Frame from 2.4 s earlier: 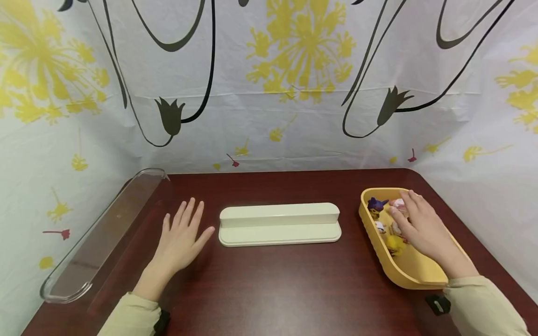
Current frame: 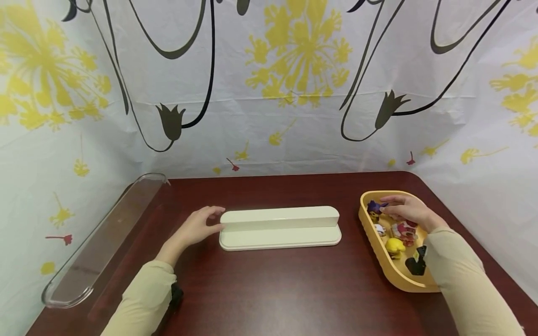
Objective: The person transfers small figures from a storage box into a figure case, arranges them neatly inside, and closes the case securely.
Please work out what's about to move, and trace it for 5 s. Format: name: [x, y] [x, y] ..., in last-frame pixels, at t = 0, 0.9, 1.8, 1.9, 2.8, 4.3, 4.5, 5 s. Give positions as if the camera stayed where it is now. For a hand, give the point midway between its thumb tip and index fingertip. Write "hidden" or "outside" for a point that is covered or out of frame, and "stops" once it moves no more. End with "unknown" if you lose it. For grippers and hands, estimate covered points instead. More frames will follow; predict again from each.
purple and yellow figure: [375, 210] [375, 210] [376, 209] [377, 207] [384, 195] [334, 182] [323, 185] [296, 198]
right hand: [386, 205] [384, 209] [382, 209] [383, 208] [391, 195] [341, 182] [330, 186] [301, 198]

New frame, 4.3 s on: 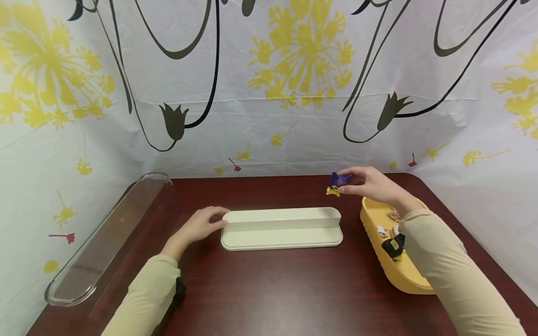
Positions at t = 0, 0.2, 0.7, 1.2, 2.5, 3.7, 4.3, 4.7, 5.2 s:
purple and yellow figure: [337, 183] [326, 186] [299, 198] [273, 213] [242, 231] stops
right hand: [343, 183] [332, 186] [304, 199] [278, 214] [248, 234] [247, 232] [272, 206] [306, 173] [367, 163]

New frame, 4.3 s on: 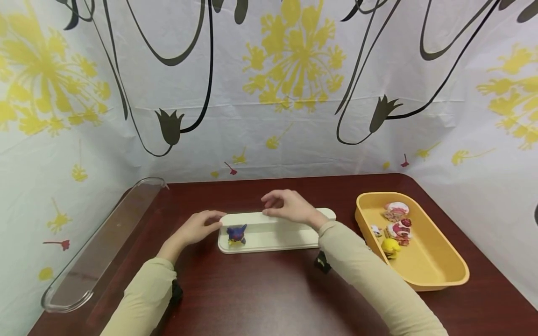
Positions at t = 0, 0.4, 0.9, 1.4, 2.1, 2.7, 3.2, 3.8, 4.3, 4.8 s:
pink bear figure with strawberry top: [399, 231] [399, 231] [399, 231] [399, 231] [399, 231] [399, 231] [399, 231] [399, 230] [398, 230] [399, 219]
right hand: [267, 207] [300, 175] [359, 163] [381, 195] [400, 205] [405, 216] [407, 225] [405, 227] [405, 225] [407, 215]

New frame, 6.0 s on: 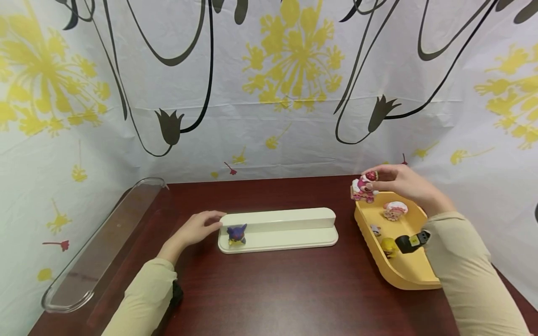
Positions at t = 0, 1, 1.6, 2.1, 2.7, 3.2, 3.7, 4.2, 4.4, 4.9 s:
pink bear figure with strawberry top: [364, 188] [310, 203] [291, 219] [278, 229] [270, 235] stops
right hand: [369, 181] [314, 196] [293, 213] [279, 224] [272, 230] [269, 230] [268, 231] [269, 228] [269, 227] [276, 221]

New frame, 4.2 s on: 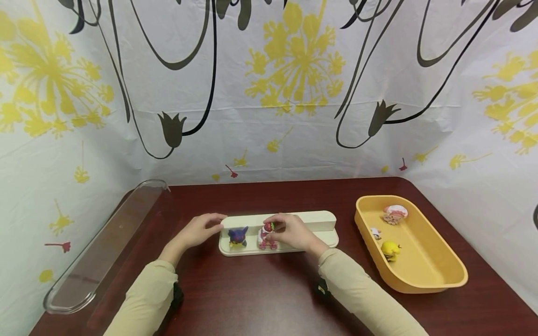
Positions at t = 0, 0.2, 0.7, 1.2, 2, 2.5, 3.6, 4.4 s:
right hand: [270, 230] [270, 229] [278, 223] [295, 190] [396, 176] [410, 195] [407, 202] [401, 206]

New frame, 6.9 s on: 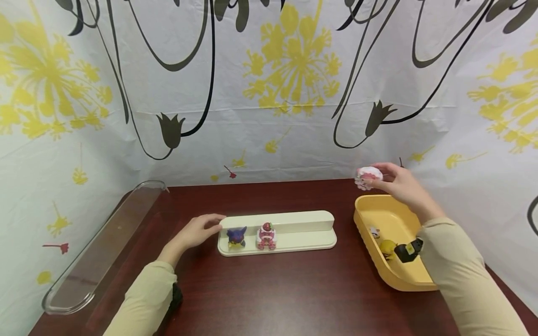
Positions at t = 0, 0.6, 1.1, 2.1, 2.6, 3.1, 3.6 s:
pale pink figure with white cap: [368, 177] [318, 192] [300, 211] [293, 233] stops
right hand: [373, 175] [322, 190] [303, 210] [295, 234] stops

